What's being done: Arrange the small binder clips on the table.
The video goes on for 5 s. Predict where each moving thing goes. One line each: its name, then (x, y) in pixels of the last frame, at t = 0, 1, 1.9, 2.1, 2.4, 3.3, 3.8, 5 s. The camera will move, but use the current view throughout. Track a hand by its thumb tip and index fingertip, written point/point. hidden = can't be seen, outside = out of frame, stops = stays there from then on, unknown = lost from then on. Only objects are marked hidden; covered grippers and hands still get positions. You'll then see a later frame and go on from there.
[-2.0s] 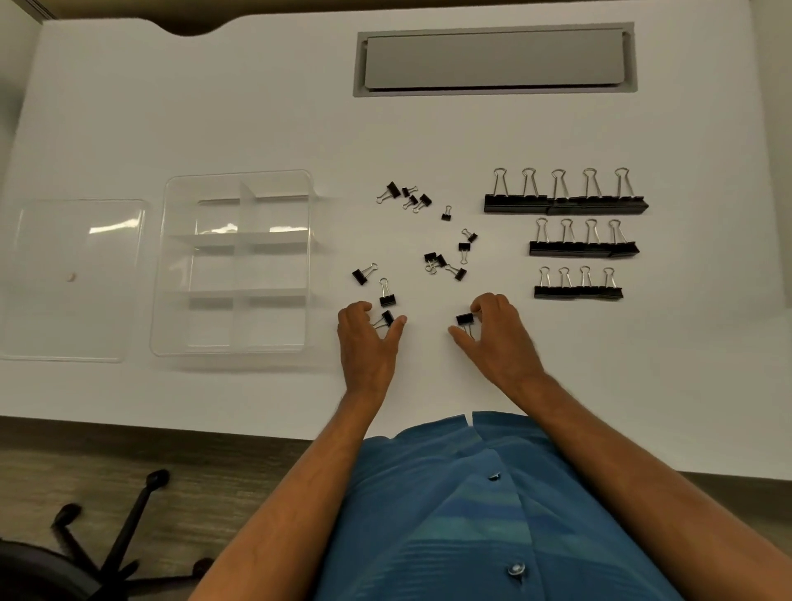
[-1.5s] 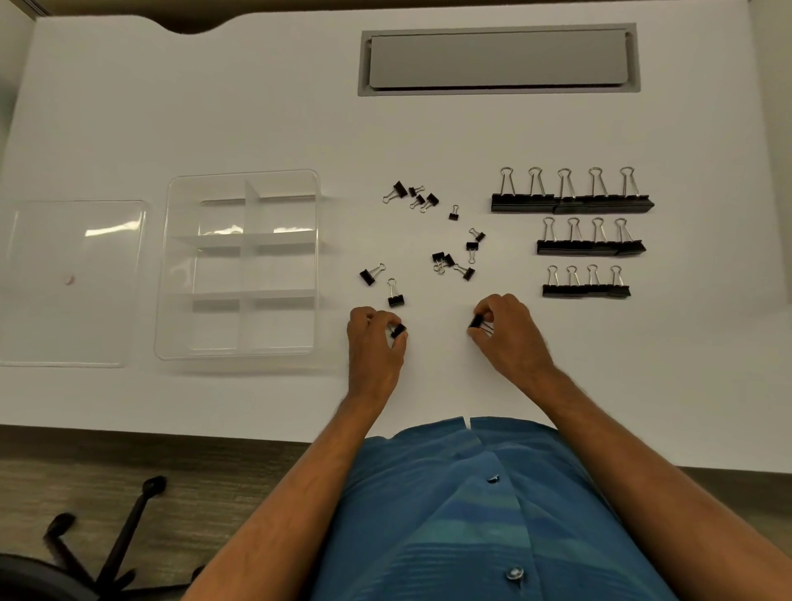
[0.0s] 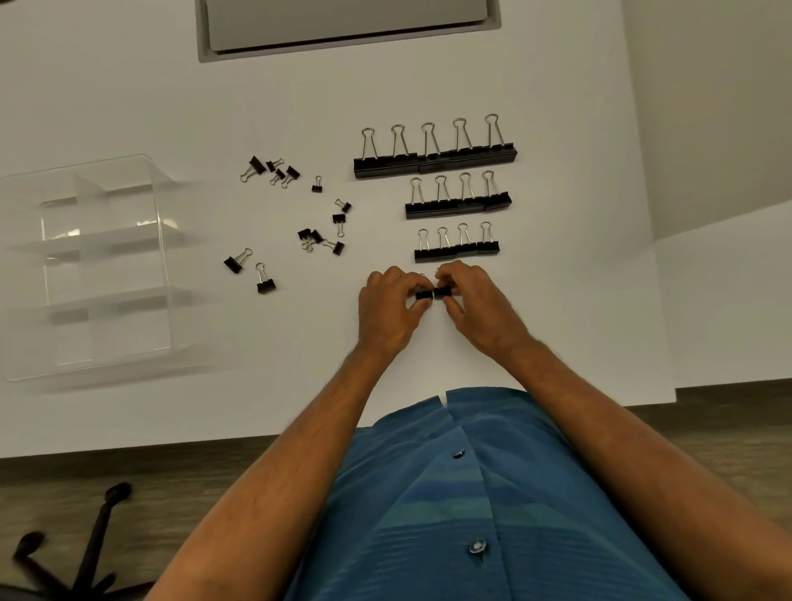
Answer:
medium black binder clip: (235, 264) (235, 264) (235, 264) (234, 269) (236, 266) (239, 260) (239, 258) (396, 292)
medium black binder clip: (266, 284) (266, 284) (266, 284) (262, 287) (265, 287) hidden hidden (496, 306)
medium black binder clip: (256, 166) (256, 166) (256, 166) (256, 166) (256, 166) (256, 166) (259, 180) (472, 293)
left hand: (430, 297)/(428, 285) (431, 295)/(428, 275) (227, 277)/(238, 255) (231, 272)/(236, 256) (241, 269)/(238, 261) (241, 263)/(238, 254) (241, 262)/(239, 254) (399, 298)/(401, 286)
right hand: (445, 302)/(441, 279) (445, 301)/(442, 271) (262, 295)/(248, 268) (264, 295)/(252, 278) (263, 289)/(258, 282) (261, 164)/(253, 148) (255, 188)/(263, 172) (465, 303)/(486, 299)

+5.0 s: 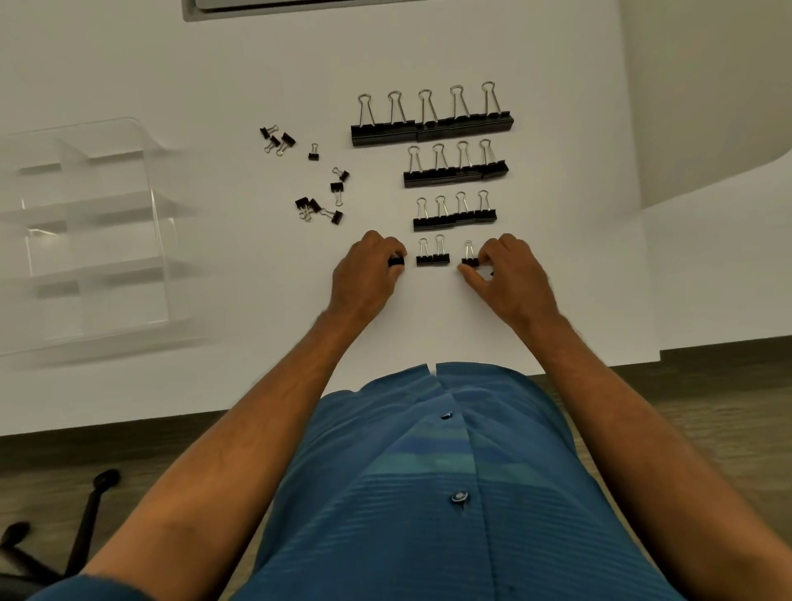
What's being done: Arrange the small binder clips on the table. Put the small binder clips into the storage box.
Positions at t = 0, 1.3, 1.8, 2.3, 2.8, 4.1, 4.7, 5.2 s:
medium black binder clip: (424, 258) (424, 258) (428, 259) (437, 262) stops
medium black binder clip: (441, 257) (441, 257) (444, 257) (454, 260) (463, 260) stops
medium black binder clip: (396, 260) (408, 257) (411, 260) (422, 265) (431, 265) stops
medium black binder clip: (494, 273) (480, 258) (476, 259) (486, 260) (495, 259) stops
bunch of small black binder clips: (307, 206) (307, 206) (307, 206) (307, 206) (307, 206) (309, 207) (289, 234) (294, 252)
bunch of small black binder clips: (335, 217) (335, 217) (335, 217) (335, 217) (335, 217) (335, 217) (328, 224) (312, 250)
left hand: (400, 266)/(401, 254) (413, 267)/(413, 250) (421, 266)/(417, 251) (433, 270)/(428, 259) (442, 272)/(436, 256) (309, 216)/(308, 197) (287, 239)/(284, 230) (294, 251)/(292, 245)
right hand: (465, 270)/(485, 266) (479, 268)/(476, 250) (465, 270)/(464, 244) (474, 268)/(469, 253) (482, 272)/(484, 244) (325, 230)/(331, 199) (320, 237)/(318, 222) (298, 260)/(298, 245)

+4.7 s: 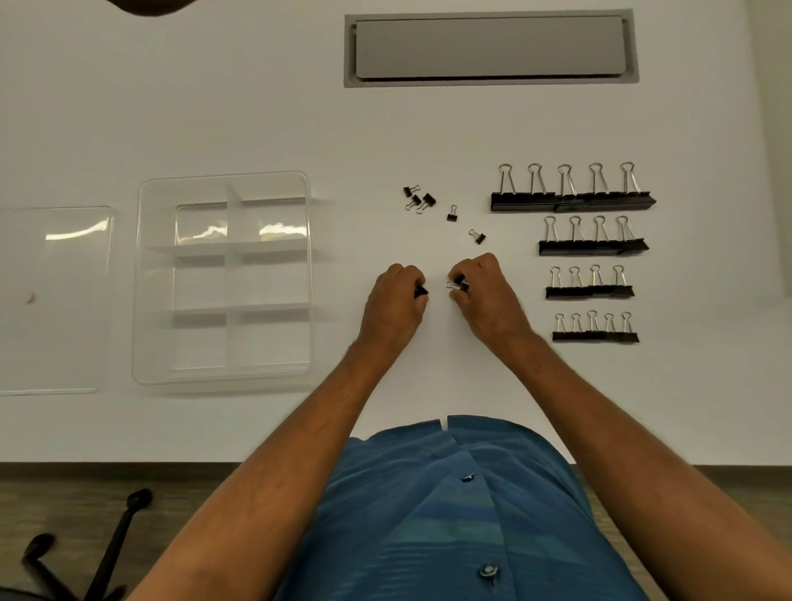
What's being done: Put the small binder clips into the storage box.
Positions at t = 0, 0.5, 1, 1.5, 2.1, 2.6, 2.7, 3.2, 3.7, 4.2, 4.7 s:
small black binder clip: (429, 200) (429, 200) (429, 200) (431, 227) (436, 295) stops
bunch of small black binder clips: (421, 290) (424, 308) (417, 316) stops
bunch of small black binder clips: (460, 284) (442, 308) (440, 315) stops
bunch of tiny black binder clips: (412, 196) (412, 196) (412, 196) (412, 196) (413, 210) (415, 220) (414, 221) (414, 231) (411, 257) (303, 229) (279, 210)
tiny black binder clip: (452, 216) (452, 216) (452, 216) (452, 216) (452, 216) (450, 218) (450, 219) (452, 237) (456, 240) (393, 209) (307, 194)
tiny black binder clip: (479, 237) (479, 237) (479, 237) (479, 237) (479, 237) hidden hidden hidden (461, 240) (399, 208) (317, 196)
left hand: (422, 295)/(419, 287) (429, 308)/(426, 301) (408, 219)/(403, 201) (412, 199)/(411, 191) (410, 212)/(410, 210) (408, 222)/(410, 222) (406, 222)/(410, 221) (404, 236)/(415, 230) (404, 264)/(414, 261) (294, 236)/(302, 226) (263, 211)/(276, 207)
right hand: (453, 296)/(453, 282) (431, 318)/(433, 302) (436, 220)/(430, 200) (444, 228)/(437, 224) (450, 270)/(447, 256) (458, 239)/(442, 206) (459, 242)/(441, 214) (448, 242)/(446, 240) (451, 252)/(443, 246) (380, 221)/(374, 219) (307, 196)/(296, 200)

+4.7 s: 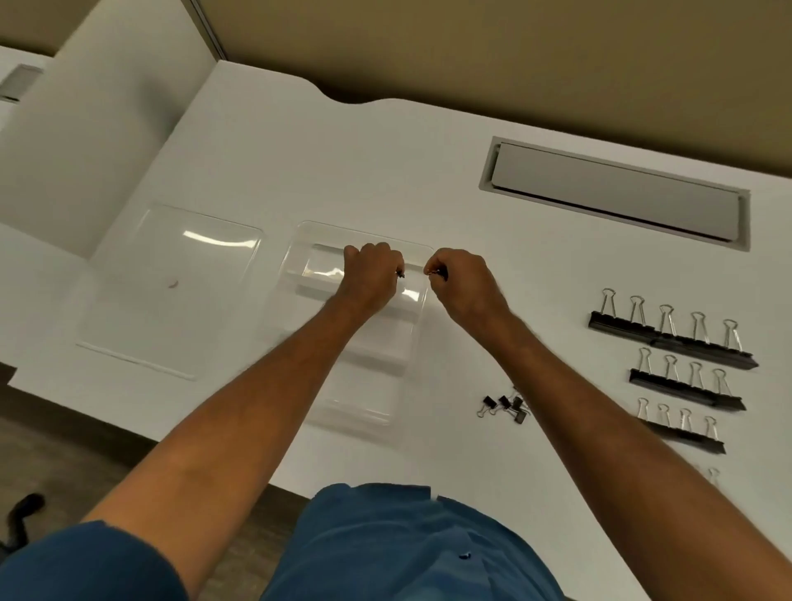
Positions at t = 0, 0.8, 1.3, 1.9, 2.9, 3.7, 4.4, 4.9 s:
bunch of small black binder clips: (496, 403) (496, 403) (496, 403) (496, 403) (496, 402) (493, 403) (451, 338) (346, 260)
bunch of small black binder clips: (519, 410) (519, 410) (519, 410) (519, 410) (520, 413) (533, 412) (531, 354) (425, 273)
tiny black binder clip: (439, 270) (386, 278) (394, 287) (404, 297) stops
left hand: (390, 270)/(400, 270) (382, 301)/(366, 276) (412, 310)/(407, 286) (504, 425)/(508, 389) (501, 420)/(508, 409) (500, 415)/(507, 408) (450, 343)/(467, 333) (334, 263)/(351, 253)
right hand: (440, 272)/(428, 272) (392, 283)/(388, 277) (477, 310)/(472, 305) (508, 433)/(522, 381) (528, 429)/(526, 412) (536, 421)/(535, 418) (515, 356)/(511, 350) (409, 277)/(398, 271)

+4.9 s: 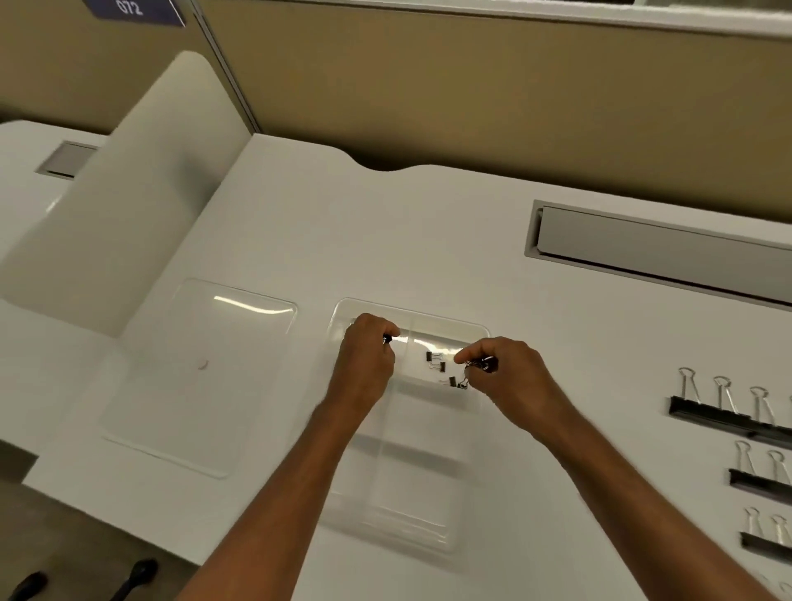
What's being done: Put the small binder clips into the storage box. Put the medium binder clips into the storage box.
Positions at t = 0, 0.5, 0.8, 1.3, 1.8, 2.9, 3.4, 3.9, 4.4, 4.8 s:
bunch of small black binder clips: (485, 364) (416, 342) (384, 341) (376, 357) hidden (377, 356) stops
left hand: (377, 347)/(396, 335) (364, 348)/(374, 335) (385, 379)/(346, 339) (383, 381)/(349, 345) (420, 398)/(410, 363) outside outside outside outside/(781, 600) outside
right hand: (467, 368)/(454, 362) (408, 349)/(396, 348) (382, 346)/(372, 339) (376, 358)/(364, 345) (506, 401)/(496, 393) outside outside outside outside outside

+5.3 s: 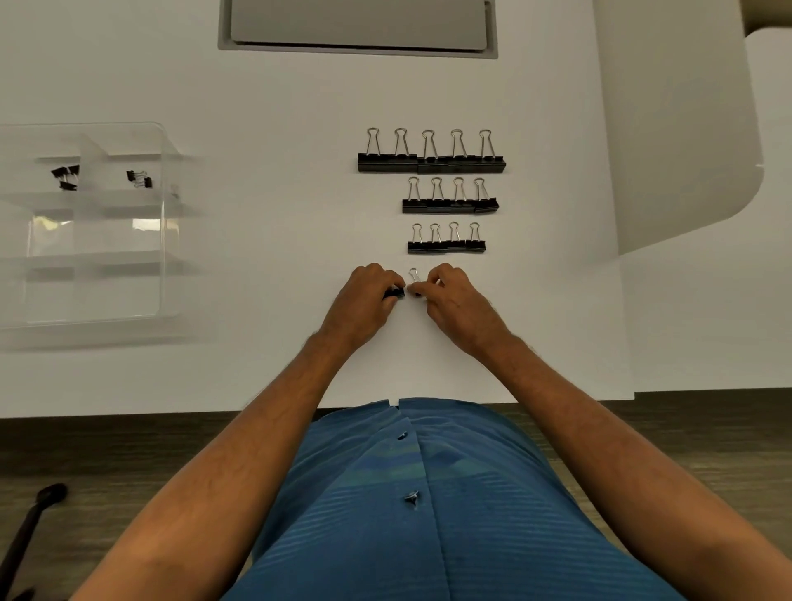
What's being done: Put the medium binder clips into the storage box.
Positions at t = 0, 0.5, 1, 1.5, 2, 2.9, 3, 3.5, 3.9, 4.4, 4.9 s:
medium black binder clip: (395, 292) (385, 295) (380, 296) (341, 277) (157, 220) hidden hidden hidden hidden hidden hidden
medium black binder clip: (417, 290) (425, 292) (424, 294) (394, 278) (258, 221) (135, 220) (133, 226) hidden hidden hidden hidden
left hand: (395, 296)/(401, 285) (384, 300)/(390, 288) (379, 299)/(386, 290) (336, 282)/(344, 268) (162, 228)/(165, 212) (107, 230)/(106, 207) (103, 232)/(93, 203) (105, 233)/(102, 215) (99, 233)/(98, 211) (219, 219)/(223, 198) (393, 239)/(399, 227)
right hand: (431, 301)/(417, 286) (429, 303)/(422, 297) (431, 301)/(420, 296) (388, 283)/(376, 281) (250, 226)/(231, 224) (122, 222)/(115, 226) (124, 226)/(118, 234) (126, 244)/(113, 234) (143, 209)/(127, 198) (311, 225)/(299, 213) (462, 246)/(454, 226)

